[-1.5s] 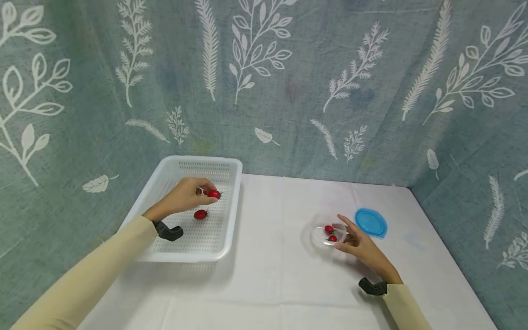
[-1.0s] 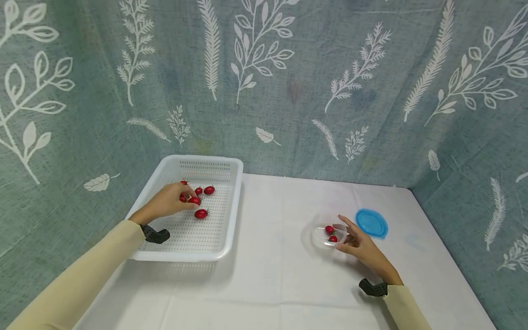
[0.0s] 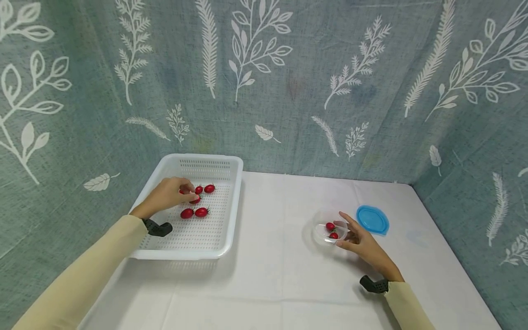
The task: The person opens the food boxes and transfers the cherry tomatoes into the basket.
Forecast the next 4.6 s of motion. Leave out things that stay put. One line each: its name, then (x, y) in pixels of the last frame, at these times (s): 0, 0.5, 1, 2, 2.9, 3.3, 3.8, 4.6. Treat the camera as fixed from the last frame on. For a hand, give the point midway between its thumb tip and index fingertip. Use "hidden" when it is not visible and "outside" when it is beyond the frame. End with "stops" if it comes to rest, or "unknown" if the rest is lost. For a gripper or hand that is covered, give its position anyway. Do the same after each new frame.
left hand: (187, 196) (227, 181) (273, 189) (327, 225) (325, 238) (324, 236) (321, 236) (320, 227)

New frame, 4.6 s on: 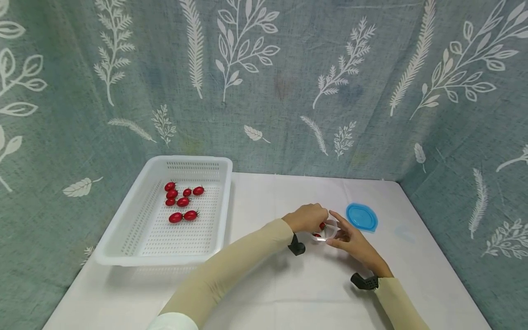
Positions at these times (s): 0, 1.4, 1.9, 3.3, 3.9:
red cherry tomato: (322, 225) (328, 225) (322, 210) (240, 190) (207, 191)
left hand: (311, 227) (318, 227) (312, 214) (231, 194) (199, 193)

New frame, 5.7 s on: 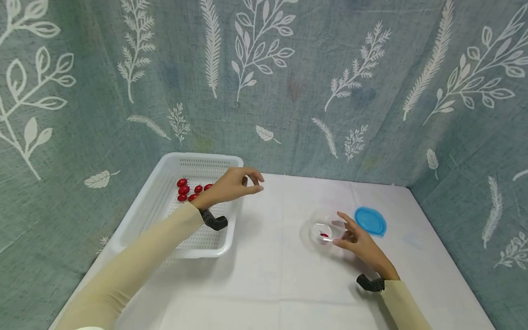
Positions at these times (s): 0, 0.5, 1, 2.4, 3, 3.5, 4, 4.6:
red cherry tomato: (324, 236) (324, 236) (324, 236) (330, 235) (332, 234) (333, 234) (334, 235) (334, 228)
left hand: (253, 186) (297, 208) (320, 222) (317, 235) (317, 233) (321, 234) (324, 236) (323, 232)

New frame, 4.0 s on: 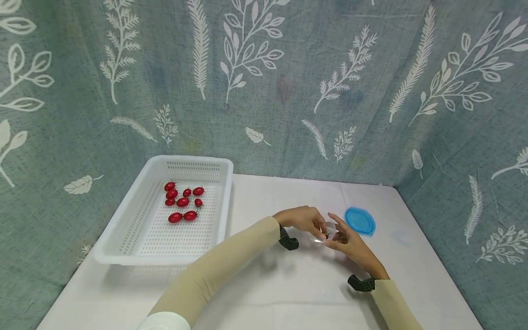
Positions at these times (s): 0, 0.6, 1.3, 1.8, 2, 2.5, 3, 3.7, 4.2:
red cherry tomato: (325, 236) (325, 229) (316, 211) (292, 201) (282, 197) (258, 189) (221, 188) (190, 200) (184, 203)
left hand: (315, 237) (315, 233) (307, 215) (284, 206) (274, 203) (250, 194) (214, 191) (183, 202) (178, 207)

